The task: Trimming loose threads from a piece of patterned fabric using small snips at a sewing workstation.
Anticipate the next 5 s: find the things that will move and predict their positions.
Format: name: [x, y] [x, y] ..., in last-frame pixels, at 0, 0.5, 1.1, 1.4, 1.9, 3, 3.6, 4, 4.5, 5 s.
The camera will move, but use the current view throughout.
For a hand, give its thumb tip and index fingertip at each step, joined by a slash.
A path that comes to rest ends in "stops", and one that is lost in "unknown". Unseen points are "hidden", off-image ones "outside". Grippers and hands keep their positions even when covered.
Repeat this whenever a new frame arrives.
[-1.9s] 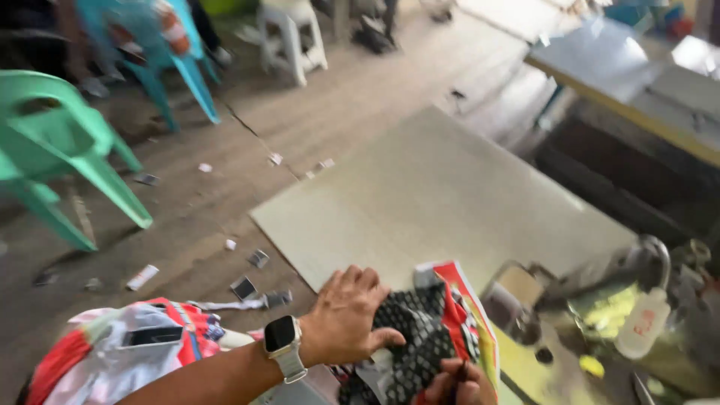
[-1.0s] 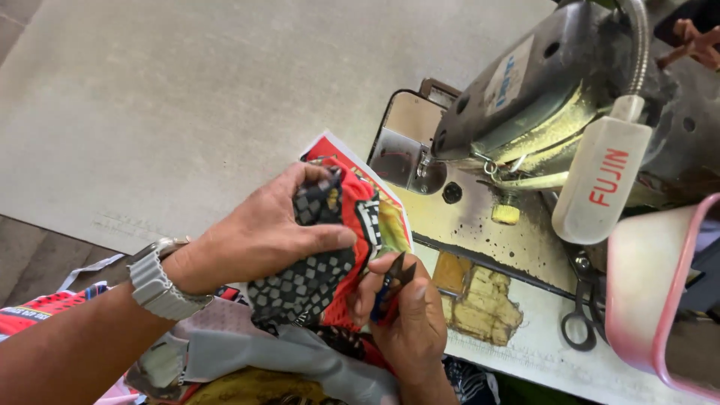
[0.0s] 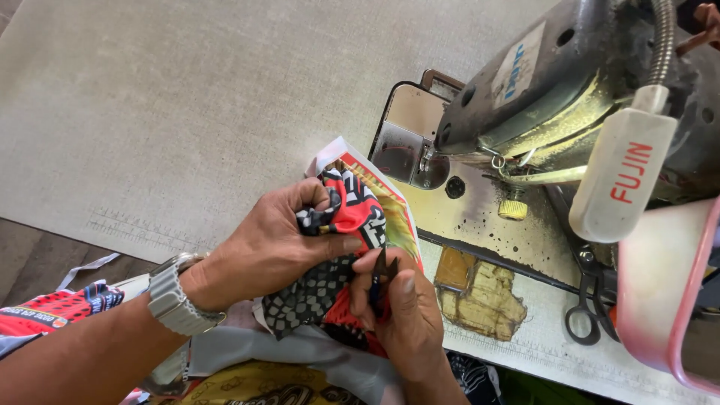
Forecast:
red and black patterned fabric garment: [343, 239] [342, 242] [351, 218] [350, 217] [350, 218] [354, 220] [355, 217] [354, 216] [349, 219] [344, 222]
small thread snips: [380, 281] [384, 293] [367, 291] [367, 285] stops
left hand: [359, 243]/[326, 225] [360, 223]/[342, 209] [364, 225]/[339, 213] [367, 229]/[340, 216] [366, 230]/[338, 220] [369, 229]/[340, 224] [364, 229]/[346, 222] [367, 225]/[355, 214] [362, 226]/[361, 212] [361, 234]/[355, 218]
right hand: [404, 272]/[357, 270] [410, 284]/[357, 291] [387, 265]/[343, 276] [389, 265]/[346, 279] [387, 259]/[344, 279] [389, 259]/[346, 275] [382, 266]/[350, 276] [383, 265]/[351, 274] [377, 266]/[345, 277] [378, 265]/[347, 279]

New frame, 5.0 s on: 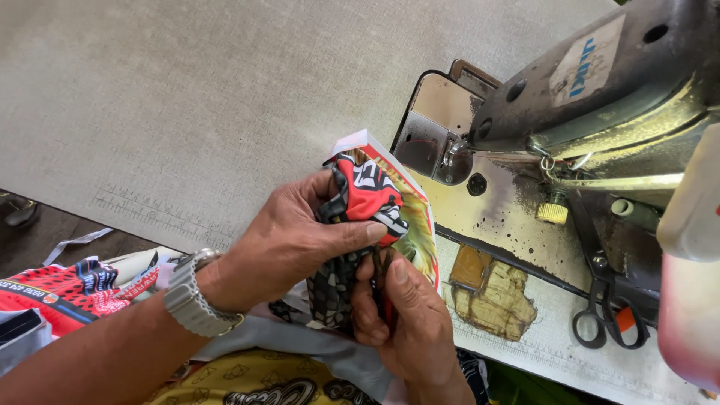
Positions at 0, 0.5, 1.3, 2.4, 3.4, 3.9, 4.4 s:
left hand: [384, 231]/[377, 213] [377, 226]/[371, 212] [380, 223]/[369, 215] [372, 235]/[370, 220] [376, 230]/[376, 210] [376, 233]/[373, 215] [370, 235]/[372, 219]

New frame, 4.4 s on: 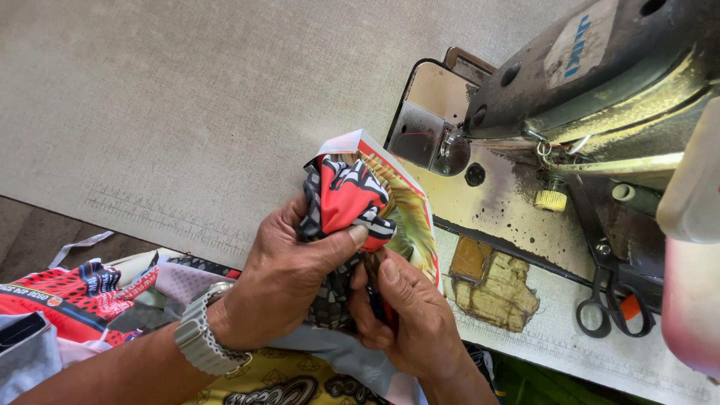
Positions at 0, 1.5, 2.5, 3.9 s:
left hand: [364, 229]/[366, 212] [361, 230]/[360, 216] [363, 229]/[362, 210] [354, 223]/[338, 212]

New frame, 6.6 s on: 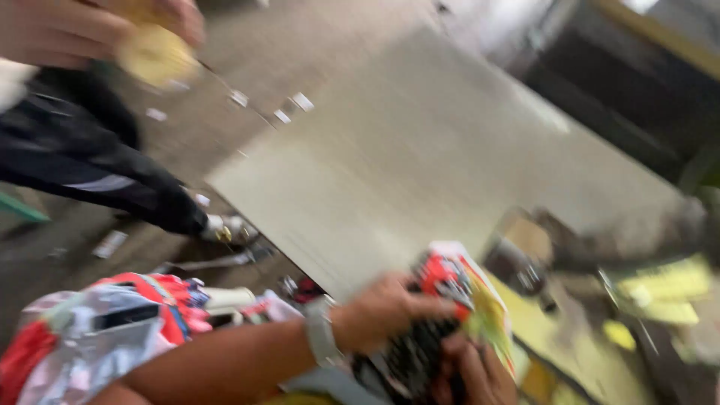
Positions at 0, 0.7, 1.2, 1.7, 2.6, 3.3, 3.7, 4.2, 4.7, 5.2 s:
red and black patterned fabric garment: [441, 321] [431, 316] [425, 314] [428, 315] [438, 295] [436, 320] [433, 328] [420, 318] [433, 299] [450, 279]
small thread snips: [475, 358] [484, 340] [477, 338] [482, 339] [482, 338] [495, 343] [503, 344] [511, 342] [521, 304] [465, 381]
ring-shaped yellow cookie: hidden [348, 193] [343, 203] [324, 194] hidden hidden hidden hidden hidden hidden
left hand: [466, 316]/[461, 328] [401, 324]/[395, 309] [347, 216]/[350, 184] [329, 197]/[325, 181] [476, 353]/[497, 338] [439, 268]/[444, 270] [450, 300]/[456, 287] [419, 291]/[444, 260] [442, 251]/[443, 211] [444, 189]/[432, 166]
right hand: [467, 354]/[450, 359] [477, 337]/[454, 335] [471, 335]/[449, 337] [473, 335]/[453, 337] [474, 338]/[456, 339] [493, 340]/[465, 339] [500, 340]/[472, 336] [506, 341]/[479, 332] [516, 308]/[489, 300] [470, 370]/[443, 374]

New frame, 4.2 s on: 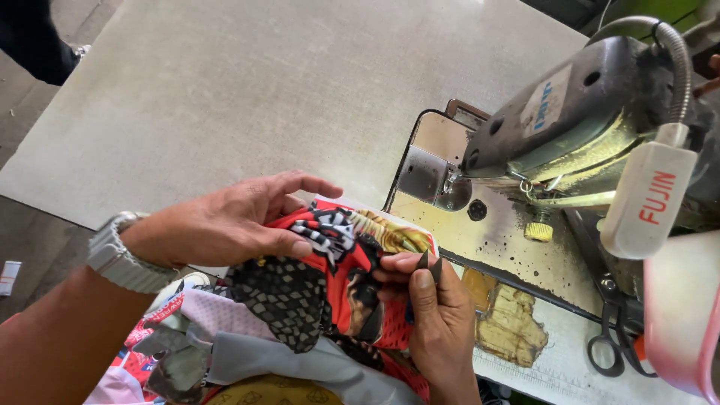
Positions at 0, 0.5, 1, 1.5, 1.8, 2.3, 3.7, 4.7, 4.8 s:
red and black patterned fabric garment: [326, 276] [329, 254] [338, 229] [348, 242] [340, 238] [343, 243] stops
small thread snips: [429, 269] [427, 230] [378, 336] [409, 298] [370, 270] [369, 263] stops
left hand: [312, 250]/[343, 199] [321, 196]/[322, 141] [299, 114]/[283, 84] [332, 207]/[324, 176] [349, 223]/[334, 176] [356, 226]/[347, 179] [357, 225]/[347, 189] [355, 225]/[344, 192] [354, 225]/[345, 195]
right hand: [423, 270]/[397, 267] [421, 237]/[395, 233] [378, 326]/[356, 334] [406, 291]/[380, 299] [364, 273]/[343, 279] [363, 269]/[343, 279] [361, 269]/[341, 274] stops

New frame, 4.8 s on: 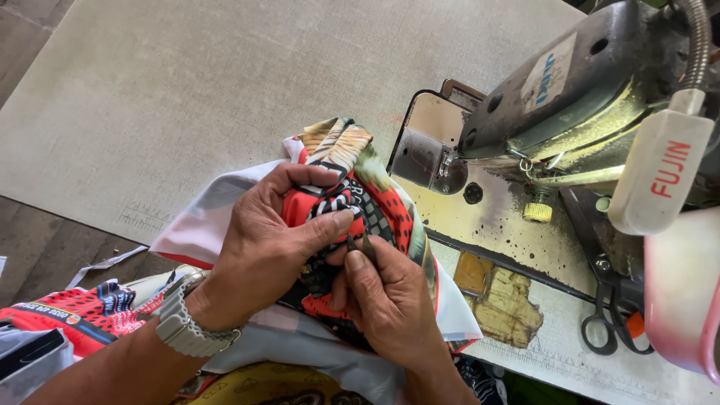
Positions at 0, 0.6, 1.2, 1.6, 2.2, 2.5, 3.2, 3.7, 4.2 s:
left hand: [346, 215]/[336, 183] [345, 215]/[332, 186] [346, 216]/[331, 191] [342, 214]/[327, 195] [344, 212]/[328, 196] [344, 212]/[329, 194] [342, 214]/[324, 200] [345, 220]/[327, 208] [338, 217]/[324, 198]

